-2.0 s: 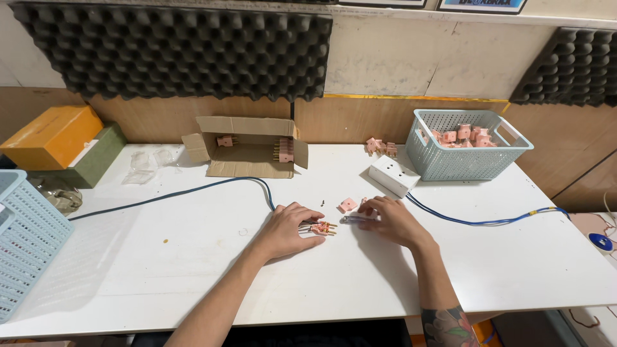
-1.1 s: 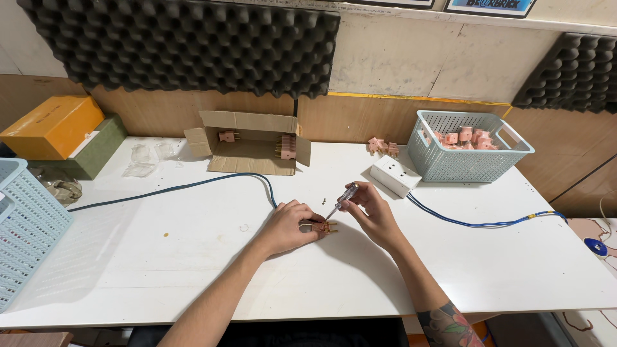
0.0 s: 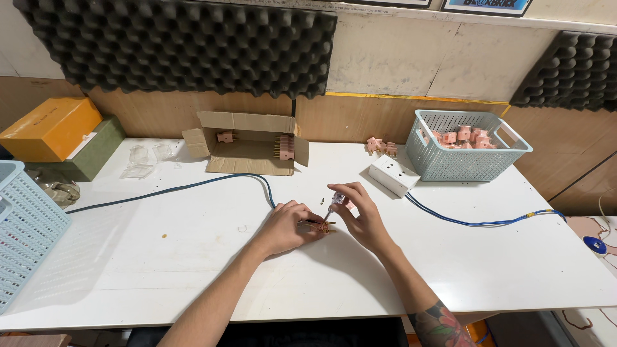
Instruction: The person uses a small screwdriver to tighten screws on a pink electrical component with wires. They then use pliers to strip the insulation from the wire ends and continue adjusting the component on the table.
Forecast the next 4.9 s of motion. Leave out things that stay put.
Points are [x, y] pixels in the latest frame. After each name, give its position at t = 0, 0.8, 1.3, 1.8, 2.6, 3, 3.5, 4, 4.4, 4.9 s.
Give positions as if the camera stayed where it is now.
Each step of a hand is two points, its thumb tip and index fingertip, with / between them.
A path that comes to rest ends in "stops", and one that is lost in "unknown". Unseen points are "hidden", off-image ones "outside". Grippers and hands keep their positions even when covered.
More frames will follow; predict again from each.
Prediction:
right hand: [334, 205]/[330, 184] [339, 199]/[329, 182] [341, 198]/[333, 180] [340, 199]/[337, 177] [339, 199]/[338, 177] [344, 196]/[342, 176] [339, 201]/[338, 188] [339, 202]/[337, 190] stops

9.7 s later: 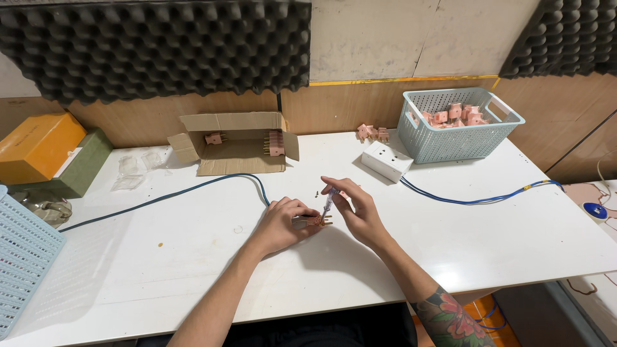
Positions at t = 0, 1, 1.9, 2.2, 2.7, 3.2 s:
small clear-handled screwdriver: [329, 202] [327, 202] [339, 195] [356, 193] [347, 202] [348, 203]
left hand: [320, 231]/[317, 215] [320, 230]/[318, 215] [319, 231]/[317, 207] [311, 233]/[306, 196] [303, 221]/[302, 216] [294, 216]/[295, 214]
right hand: [334, 195]/[322, 179] [331, 197]/[322, 175] [351, 179]/[346, 163] [324, 222]/[326, 204] [318, 229]/[321, 214] [317, 228]/[323, 215]

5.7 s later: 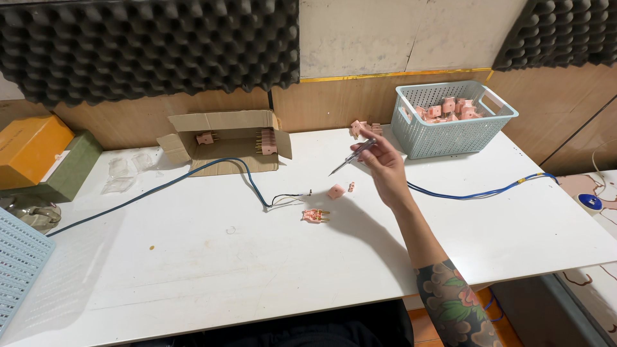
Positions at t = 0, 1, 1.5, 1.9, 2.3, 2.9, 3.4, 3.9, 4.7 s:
small clear-handled screwdriver: [354, 155] [329, 186] [324, 190] [322, 190] [321, 190] [320, 194] [321, 196] [320, 194] [322, 190]
right hand: [363, 150]/[363, 130] [331, 177]/[323, 163] [325, 182]/[316, 170] [320, 188]/[316, 164] [326, 180]/[313, 169] [320, 184]/[313, 171] [320, 184]/[312, 174] [324, 180]/[311, 173] [324, 183]/[317, 170]

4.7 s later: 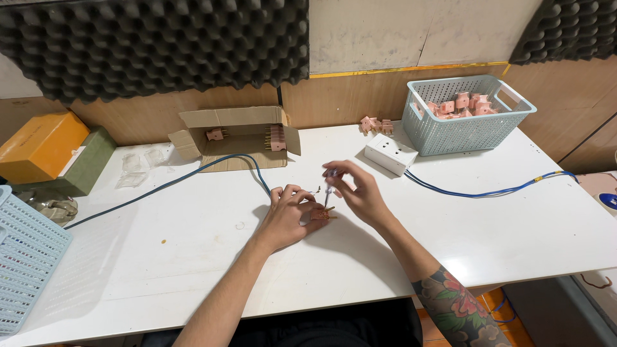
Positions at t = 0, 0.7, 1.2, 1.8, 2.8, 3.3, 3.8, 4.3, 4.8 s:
small clear-handled screwdriver: [329, 187] [352, 189] stops
left hand: [328, 225]/[321, 213] [326, 224]/[320, 212] [326, 223]/[320, 211] [326, 224]/[319, 213] [328, 223]/[322, 208] [329, 226]/[322, 208] [322, 211]/[320, 209] stops
right hand: [330, 179]/[323, 166] [331, 207]/[334, 203] stops

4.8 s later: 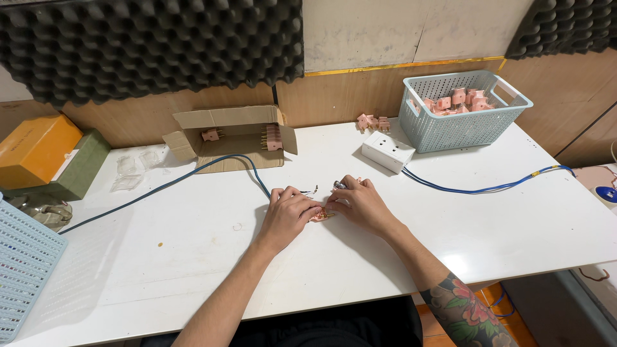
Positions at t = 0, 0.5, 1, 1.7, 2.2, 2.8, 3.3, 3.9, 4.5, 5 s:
small clear-handled screwdriver: [350, 189] [350, 189] [350, 189] [350, 174] [337, 188] [334, 190] [328, 193] stops
left hand: [320, 208]/[318, 206] [321, 209]/[319, 205] [322, 218]/[323, 208] stops
right hand: [330, 207]/[333, 204] [328, 207]/[332, 204] [329, 207]/[333, 204] [346, 177]/[339, 168] [337, 183]/[335, 173] [329, 190]/[331, 176] [332, 187]/[322, 169] [325, 191]/[320, 179] [332, 185]/[321, 179] [328, 189]/[321, 177]

